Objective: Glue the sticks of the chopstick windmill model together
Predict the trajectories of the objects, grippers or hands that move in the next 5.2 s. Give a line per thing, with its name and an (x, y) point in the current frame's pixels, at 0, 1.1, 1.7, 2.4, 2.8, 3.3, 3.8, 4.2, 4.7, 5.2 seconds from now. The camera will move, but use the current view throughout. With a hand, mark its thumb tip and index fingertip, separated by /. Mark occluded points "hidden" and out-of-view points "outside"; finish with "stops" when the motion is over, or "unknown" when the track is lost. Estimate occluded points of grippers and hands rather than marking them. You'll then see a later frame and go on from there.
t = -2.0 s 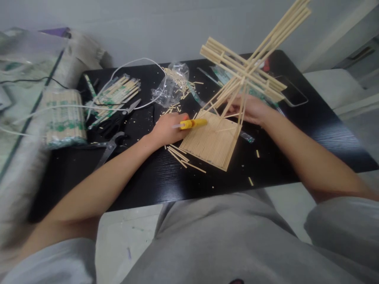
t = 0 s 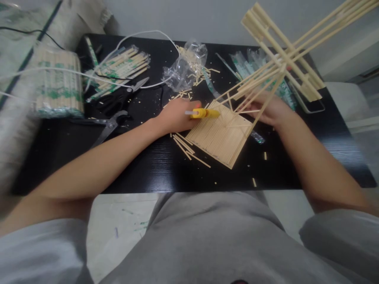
yellow hot glue gun: (204, 114) (205, 113) (206, 113) (207, 113) (203, 116) (195, 116) (193, 113) stops
left hand: (195, 118)/(195, 116) (196, 119)/(196, 115) (196, 118)/(196, 115) (196, 118)/(196, 114) (195, 119)/(194, 117) (191, 118)/(188, 118) (187, 115)/(185, 117) stops
right hand: (237, 93)/(243, 94) (236, 94)/(243, 94) (237, 95)/(245, 95) (238, 96)/(248, 96) (235, 95)/(241, 98) (233, 94)/(235, 97) stops

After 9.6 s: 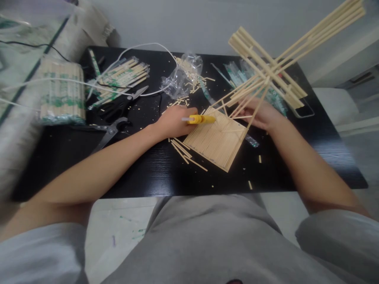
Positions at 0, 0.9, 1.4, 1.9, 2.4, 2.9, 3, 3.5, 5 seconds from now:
yellow hot glue gun: (200, 119) (201, 119) (201, 119) (202, 119) (202, 118) (203, 119) (203, 119) (201, 120) (190, 119)
left hand: (192, 123)/(192, 121) (192, 123)/(192, 121) (193, 123)/(193, 121) (193, 124)/(194, 121) (194, 124)/(195, 120) (194, 123)/(195, 121) (194, 123)/(195, 121) (192, 124)/(193, 121) (185, 121)/(183, 123)

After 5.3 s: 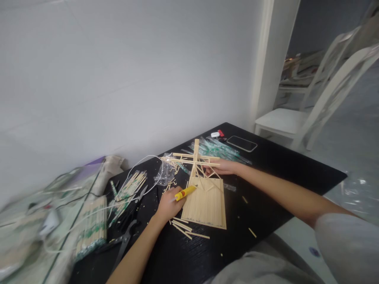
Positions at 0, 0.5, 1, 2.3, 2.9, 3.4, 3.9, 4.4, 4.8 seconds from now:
yellow hot glue gun: (184, 193) (184, 192) (184, 193) (190, 191) stops

